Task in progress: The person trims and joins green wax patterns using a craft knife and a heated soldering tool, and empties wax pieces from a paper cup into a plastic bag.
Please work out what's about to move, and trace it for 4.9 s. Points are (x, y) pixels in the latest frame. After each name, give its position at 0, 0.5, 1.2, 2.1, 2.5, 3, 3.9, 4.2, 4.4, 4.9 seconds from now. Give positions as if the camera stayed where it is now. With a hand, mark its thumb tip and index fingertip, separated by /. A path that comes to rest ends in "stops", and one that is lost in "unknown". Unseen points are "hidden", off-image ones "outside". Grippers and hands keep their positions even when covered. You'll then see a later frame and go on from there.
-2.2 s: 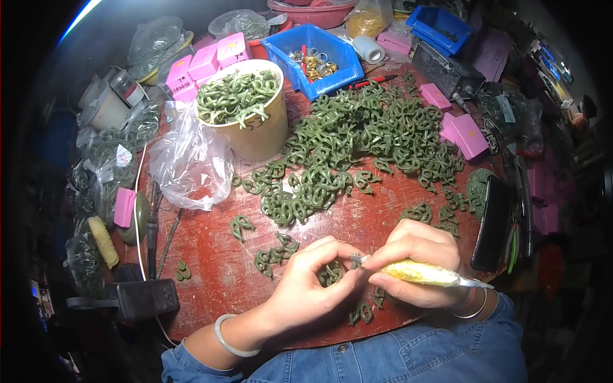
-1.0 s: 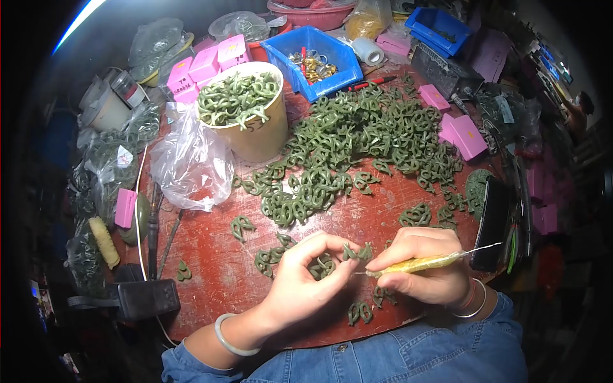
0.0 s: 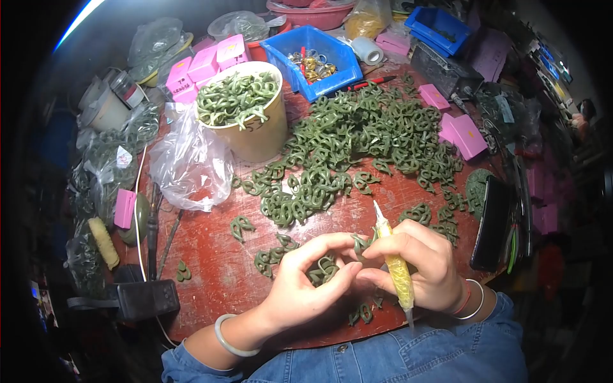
yellow-wrapped craft knife: (397, 266) (403, 265) (423, 257) (412, 259) (423, 264) (419, 293) (420, 300) (423, 298) (430, 296) (435, 265)
green wax ring pattern: (363, 245) (364, 242) (370, 242) (359, 245) (353, 242) (351, 241) (356, 245) (355, 243) (353, 242) (359, 248)
left hand: (356, 268)/(359, 241) (355, 266)/(356, 240) (361, 269)/(361, 251) (356, 266)/(353, 248) (352, 262)/(347, 248) (349, 259)/(345, 249) (355, 261)/(349, 254) (354, 259)/(348, 254) (352, 257)/(346, 252) (356, 265)/(350, 258)
right hand: (367, 273)/(373, 252) (371, 262)/(383, 245) (388, 245)/(396, 236) (375, 254)/(384, 239) (413, 283)/(386, 229) (401, 324)/(368, 263) (388, 330)/(367, 274) (389, 324)/(371, 272) (381, 310)/(378, 268) (393, 266)/(386, 238)

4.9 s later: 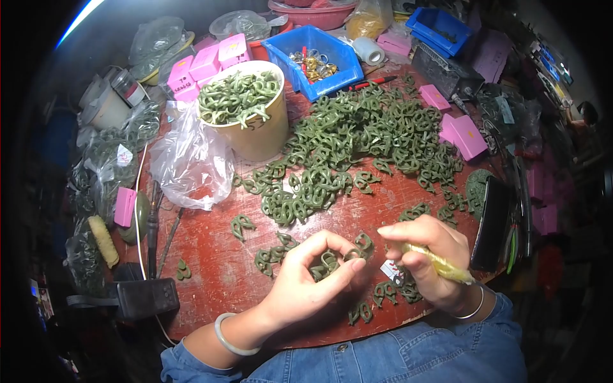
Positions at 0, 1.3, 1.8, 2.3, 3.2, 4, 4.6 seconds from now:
yellow-wrapped craft knife: (436, 263) (407, 259) (421, 262) (433, 252) (427, 266) (412, 259) (379, 259)
green wax ring pattern: (360, 247) (365, 250) (353, 243) (353, 243) (331, 212) hidden hidden
handful of green wax patterns: (325, 265) (326, 261) (319, 265) (318, 264) (279, 243) hidden hidden
left hand: (357, 264)/(351, 257) (359, 270)/(357, 252) (338, 248)/(344, 236) (339, 248)/(346, 235) (318, 234)/(315, 212) (201, 61)/(205, 49) (181, 83)/(190, 69)
right hand: (394, 265)/(387, 237) (373, 250)/(374, 237) (384, 260)/(384, 232) (391, 241)/(392, 219) (387, 253)/(400, 249) (384, 254)/(392, 243) (372, 256)/(367, 236)

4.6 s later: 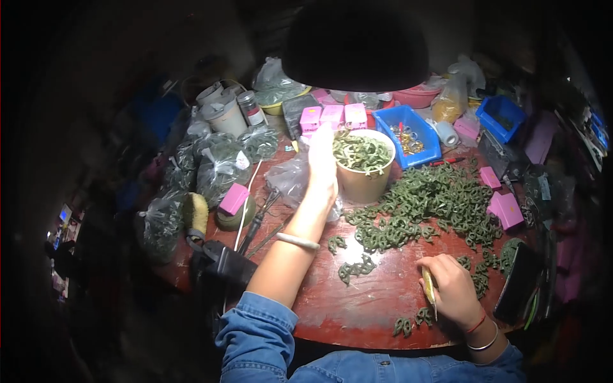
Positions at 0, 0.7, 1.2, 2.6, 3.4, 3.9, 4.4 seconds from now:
large yellowish cup: (364, 167) (364, 167) (364, 167) (364, 167) (364, 156) stops
clear plastic bag: (292, 180) (292, 180) (304, 173) (317, 223) (321, 228) (343, 219) (343, 220)
batch of green wax patterns: (362, 152) (362, 152) (362, 152) (362, 152) (363, 152) (361, 155) (348, 166)
left hand: (325, 130)/(328, 121) (309, 150)/(302, 145) (294, 183)/(296, 185) (236, 245)/(242, 235) (261, 234)/(264, 246) (276, 205)/(280, 209) (286, 166)/(277, 169)
right hand: (424, 279)/(424, 264) (434, 274)/(431, 259) (429, 258)/(430, 240) (408, 209)/(413, 203) (383, 155)/(379, 174) (384, 171)/(392, 185) (378, 194)/(377, 186)

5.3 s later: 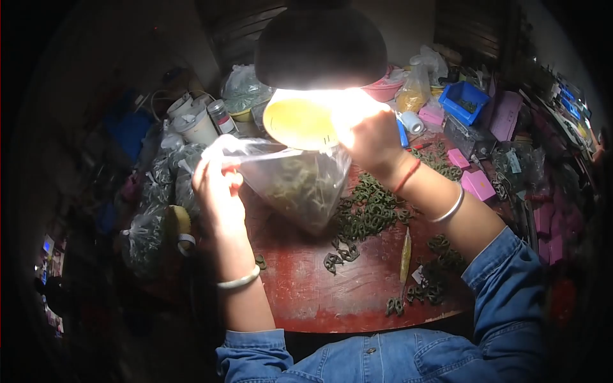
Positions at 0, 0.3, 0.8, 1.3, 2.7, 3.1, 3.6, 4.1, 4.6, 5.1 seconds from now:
yellow-wrapped craft knife: (405, 259) (405, 259) (405, 259) (405, 259) (405, 259) (405, 259) (405, 259) (405, 259) (403, 268) (426, 252)
large yellowish cup: (302, 117) (319, 108) (358, 111) (381, 107) (360, 162) (349, 162) (340, 169) (347, 175) (343, 182) (343, 182)
clear plastic bag: (292, 179) (301, 159) (292, 168) (285, 159) stops
batch of green wax patterns: (299, 184) (305, 167) (307, 174) (287, 169) (298, 164) stops
green wax ring pattern: hidden hidden hidden (335, 157) (340, 210) (362, 224) (357, 228) (308, 208) (389, 240) (382, 245)
left hand: (219, 151)/(224, 140) (234, 141)/(234, 129) (278, 187)/(275, 188) (333, 177)/(338, 163) (344, 217)/(338, 212) (368, 230)/(363, 223) (355, 234)/(350, 227) (299, 207)/(294, 208) (385, 246)/(381, 227) (389, 254)/(389, 237)
right hand: (337, 117)/(333, 113) (344, 101)/(341, 103) (384, 110)/(377, 118) (411, 105)/(399, 115) (378, 146)/(381, 159) (368, 155)/(369, 168) (364, 160)/(365, 170) (364, 158)/(368, 172) (407, 257)/(408, 252) (421, 253)/(421, 242)

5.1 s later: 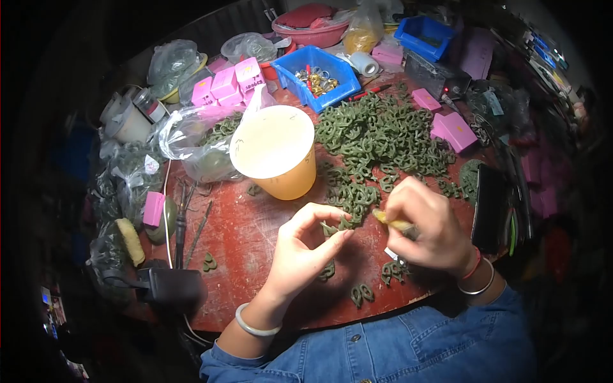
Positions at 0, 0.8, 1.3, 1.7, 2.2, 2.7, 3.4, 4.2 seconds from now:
yellow-wrapped craft knife: (398, 225) (409, 253) (414, 250) (385, 218) (398, 215) (417, 220) (383, 257) (422, 244)
green wax ring pattern: (337, 226) (346, 239) (349, 240) hidden hidden hidden hidden hidden
green wax ring pattern: hidden hidden hidden hidden hidden hidden (366, 244) (355, 234)
left hand: (348, 236)/(345, 215) (351, 245)/(351, 231) (348, 248)/(351, 234) (327, 219)/(322, 219) (342, 223)/(348, 226) (349, 231)/(354, 226) (360, 242)/(356, 229) (349, 243)/(355, 229)
right hand: (391, 231)/(389, 220) (368, 252)/(363, 237) (374, 239)/(368, 226) (375, 209)/(369, 197) (387, 205)/(381, 193) (377, 219)/(375, 193) (376, 254)/(372, 239) (374, 242)/(373, 225)

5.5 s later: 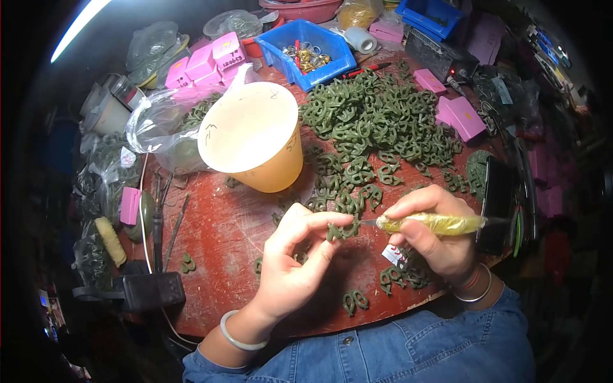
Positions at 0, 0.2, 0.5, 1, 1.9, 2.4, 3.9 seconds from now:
yellow-wrapped craft knife: (433, 224) (433, 238) (429, 238) (430, 231) (438, 237) (435, 233) (420, 264)
right hand: (398, 227)/(393, 213) (391, 231)/(389, 216) (389, 232)/(389, 214) (393, 235)/(393, 208) (384, 244)/(385, 223) (385, 232)/(384, 218) (369, 253)/(370, 229)

